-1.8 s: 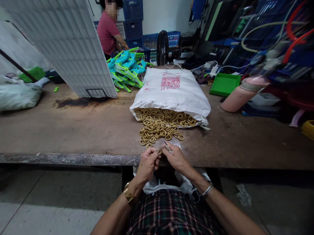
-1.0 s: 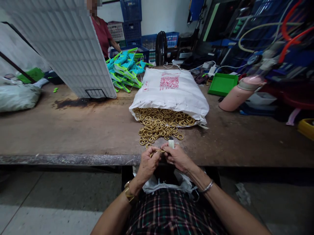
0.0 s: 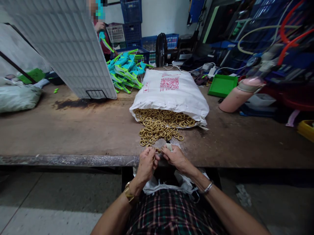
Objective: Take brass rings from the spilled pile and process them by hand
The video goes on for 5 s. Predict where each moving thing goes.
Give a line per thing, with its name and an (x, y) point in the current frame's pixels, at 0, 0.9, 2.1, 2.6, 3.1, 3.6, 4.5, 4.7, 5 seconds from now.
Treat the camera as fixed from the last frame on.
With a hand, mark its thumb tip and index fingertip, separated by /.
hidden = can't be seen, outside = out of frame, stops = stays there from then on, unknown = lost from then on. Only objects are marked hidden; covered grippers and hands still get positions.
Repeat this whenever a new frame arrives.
small knife with taped handle: (169, 146) (168, 147) (170, 148) (164, 155) (163, 155) (164, 142) (170, 138) (175, 139) (175, 143)
bunch of brass rings: hidden hidden hidden hidden hidden (153, 174) (151, 162) (155, 160) (161, 157)
brass ring: (158, 151) (160, 153) (161, 153) (160, 155) (159, 156) (159, 162) hidden hidden hidden
left hand: (157, 147)/(156, 152) (161, 152)/(159, 154) (161, 151)/(159, 156) (161, 152)/(158, 155) (160, 152)/(157, 158) (159, 160)/(158, 164) (155, 150)/(154, 152) (159, 147)/(158, 147) (164, 145)/(163, 147)
right hand: (161, 147)/(165, 155) (160, 149)/(166, 156) (165, 149)/(167, 155) (166, 158)/(163, 158) (167, 159)/(162, 156) (164, 144)/(162, 141) (164, 137)/(163, 139) (165, 139)/(165, 142) (164, 143)/(164, 148)

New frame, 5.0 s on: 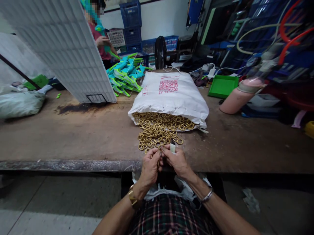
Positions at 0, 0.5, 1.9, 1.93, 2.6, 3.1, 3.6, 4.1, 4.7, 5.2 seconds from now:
small knife with taped handle: (173, 148) (169, 153) (163, 159) (163, 159) (161, 144) (162, 143) (166, 153) (164, 153) (161, 158) (162, 154)
bunch of brass rings: (158, 163) hidden hidden hidden (149, 172) (147, 168) (149, 166) (148, 162) (146, 161) (147, 166)
brass ring: (161, 148) (160, 155) (158, 159) (158, 159) hidden hidden hidden hidden hidden hidden
brass ring: hidden hidden hidden hidden hidden hidden (158, 153) (157, 154) (156, 158) (157, 159)
left hand: (161, 150)/(161, 152) (162, 156)/(164, 159) (158, 156)/(157, 160) (158, 156)/(156, 160) (152, 159)/(152, 163) (150, 157)/(151, 157) (153, 153)/(153, 153) (158, 156)/(158, 159) (156, 155)/(155, 159) (158, 159)/(156, 166)
right hand: (162, 147)/(163, 153) (163, 150)/(165, 155) (164, 161)/(162, 162) (164, 161)/(161, 162) (163, 146)/(161, 143) (162, 145)/(160, 144) (161, 152)/(158, 151) (158, 152)/(160, 158) (162, 159)/(159, 162) (165, 157)/(162, 156)

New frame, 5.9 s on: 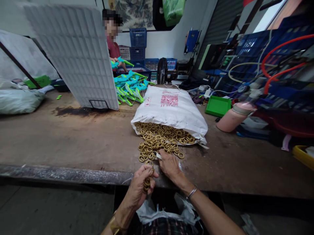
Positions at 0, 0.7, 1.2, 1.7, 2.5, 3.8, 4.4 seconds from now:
small knife with taped handle: (158, 155) (171, 153) (171, 160) (169, 162) (171, 165) (163, 172) (167, 161)
bunch of brass rings: (147, 183) (149, 176) (154, 173) (150, 173) hidden (151, 174) (153, 210)
brass ring: hidden (165, 157) (163, 164) (160, 166) (163, 170) (160, 171) hidden
left hand: (152, 168)/(152, 170) (154, 163)/(152, 167) (164, 170)/(166, 166) (161, 169)/(161, 173) (163, 170)/(161, 173) (160, 168)/(159, 174) (163, 196)/(161, 200)
right hand: (162, 158)/(160, 156) (166, 150)/(165, 155) (163, 161)/(162, 162) (160, 163)/(161, 168) (164, 165)/(166, 173) (167, 176)/(162, 175) (169, 163)/(168, 155)

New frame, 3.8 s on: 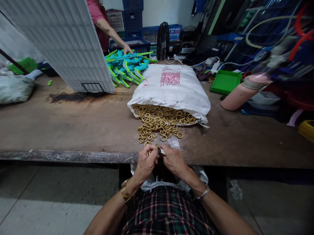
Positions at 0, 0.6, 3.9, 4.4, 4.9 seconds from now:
small knife with taped handle: (162, 151) (166, 141) (164, 143) (164, 143) (172, 141)
bunch of brass rings: (149, 153) (152, 181) hidden hidden hidden
left hand: (158, 148)/(157, 153) (161, 170)/(160, 174) unknown
right hand: (165, 154)/(161, 153) (168, 143)/(166, 136) (168, 145)/(166, 142) (168, 145)/(164, 142) (172, 142)/(170, 141)

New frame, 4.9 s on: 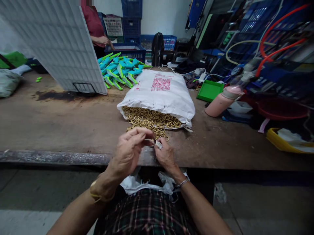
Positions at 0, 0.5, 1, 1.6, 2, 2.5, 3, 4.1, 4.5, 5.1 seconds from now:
small knife with taped handle: (158, 144) (160, 147) (157, 147) (153, 147) (147, 152) (147, 154) (145, 138) (156, 137) (156, 143) (153, 145)
brass ring: (154, 141) (149, 152) (148, 156) (145, 152) (142, 151) (142, 153) (137, 164) hidden hidden hidden
brass ring: hidden hidden hidden hidden hidden hidden hidden (148, 141) (148, 149) (145, 149)
left hand: (145, 133)/(150, 136) (145, 163)/(150, 154) (146, 159)/(150, 157) (145, 152)/(145, 156) (143, 151)/(142, 154) (142, 152)/(142, 156) (137, 161)/(138, 167) (141, 148)/(140, 148) (147, 154)/(148, 146) (146, 148)/(145, 154)
right hand: (158, 144)/(156, 143) (150, 152)/(151, 149) (148, 153)/(148, 152) (146, 147)/(147, 153) (149, 155)/(145, 156) (148, 156)/(145, 155) (147, 141)/(146, 139) (150, 138)/(149, 138) (149, 148)/(149, 146) (145, 147)/(146, 151)

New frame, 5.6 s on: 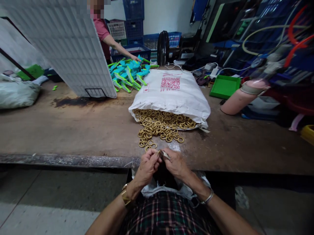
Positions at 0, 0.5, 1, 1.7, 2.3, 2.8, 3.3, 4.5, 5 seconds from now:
small knife with taped handle: (165, 155) (163, 155) (161, 154) (152, 139) (164, 142) (166, 146) (169, 143) (162, 150) (164, 144)
brass ring: hidden hidden hidden hidden (156, 146) (157, 147) (162, 145) (158, 149) (164, 154)
left hand: (159, 152)/(158, 156) (159, 152)/(158, 158) (159, 157)/(158, 164) (153, 159)/(155, 159) (151, 151)/(153, 153) (162, 149)/(162, 153) (164, 147)/(162, 153) (160, 146)/(158, 152) (162, 153)/(162, 159)
right hand: (165, 156)/(162, 159) (167, 159)/(161, 158) (164, 157)/(161, 156) (154, 141)/(153, 140) (157, 142)/(158, 144) (160, 145)/(160, 149) (163, 143)/(164, 148) (166, 151)/(161, 151) (167, 149)/(164, 147)

